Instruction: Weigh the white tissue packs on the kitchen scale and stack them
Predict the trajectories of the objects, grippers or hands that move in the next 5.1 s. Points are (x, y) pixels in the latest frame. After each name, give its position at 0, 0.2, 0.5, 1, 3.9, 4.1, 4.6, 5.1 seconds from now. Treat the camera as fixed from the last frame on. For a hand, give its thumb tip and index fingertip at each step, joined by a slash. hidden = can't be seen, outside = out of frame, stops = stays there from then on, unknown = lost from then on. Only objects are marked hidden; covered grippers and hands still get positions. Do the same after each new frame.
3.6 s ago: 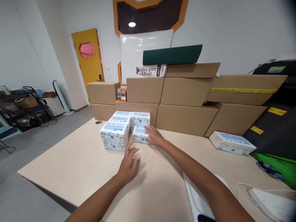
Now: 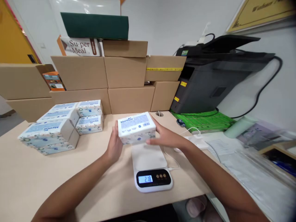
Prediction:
white Manhua tissue pack: (136, 128) (149, 147) (149, 148) (151, 145) hidden (89, 119) stops
white Manhua tissue pack: (45, 133) (45, 133) (45, 133) (45, 133) (45, 133) (45, 133) (46, 139) (47, 140)
left hand: (115, 126)/(124, 118) (129, 140)/(136, 131) (129, 143)/(133, 133) (123, 137)/(123, 130) unknown
right hand: (143, 143)/(143, 116) (161, 167)/(161, 133) (167, 150)/(163, 126) (180, 134)/(166, 125) unknown

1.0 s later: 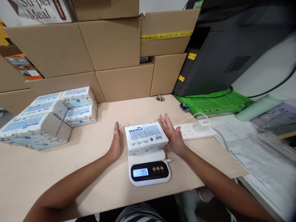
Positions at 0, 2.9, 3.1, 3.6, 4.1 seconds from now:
white Manhua tissue pack: (146, 137) hidden (76, 112) stops
white Manhua tissue pack: (29, 128) (29, 128) (29, 128) (28, 139) (27, 140)

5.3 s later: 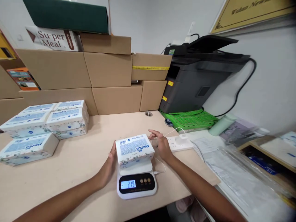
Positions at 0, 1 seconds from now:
left hand: (110, 153)/(120, 140) (118, 149)/(127, 142)
right hand: (159, 134)/(146, 131) (154, 138)/(144, 138)

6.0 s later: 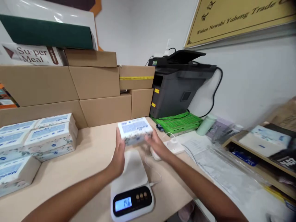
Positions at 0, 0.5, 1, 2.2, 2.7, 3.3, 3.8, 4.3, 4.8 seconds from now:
white Manhua tissue pack: (135, 131) (143, 118) (142, 120) (146, 120) stops
white Manhua tissue pack: (14, 175) (14, 175) (14, 175) outside (112, 165) (132, 166) (131, 164) (133, 164) (134, 164)
right hand: (142, 134)/(144, 122) (145, 118)/(146, 116) (136, 122)/(137, 118) outside outside/(138, 149) (152, 166)/(141, 144) (154, 153)/(142, 140) (158, 151)/(146, 138) (159, 152)/(146, 138)

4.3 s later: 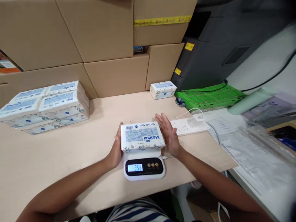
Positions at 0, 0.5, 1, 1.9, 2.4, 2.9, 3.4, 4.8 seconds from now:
white Manhua tissue pack: (142, 137) (144, 137) (144, 137) (144, 137) (144, 137) (145, 137) (145, 136) (153, 103)
right hand: (175, 128)/(160, 112) (176, 128)/(160, 112) (169, 134)/(156, 117) (168, 135)/(155, 119) (175, 128)/(158, 115) (172, 128)/(157, 115) (174, 124)/(158, 114) (167, 101)/(164, 90)

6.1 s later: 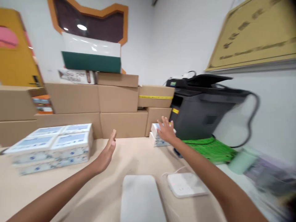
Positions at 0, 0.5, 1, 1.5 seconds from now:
white Manhua tissue pack: (70, 146) (70, 146) (73, 151) (80, 154)
left hand: (115, 139)/(114, 131) outside/(4, 154) (54, 160)/(50, 156) (50, 198)/(53, 160)
right hand: (158, 129)/(157, 122) (102, 147)/(111, 135) (88, 142)/(96, 137) (107, 163)/(98, 149)

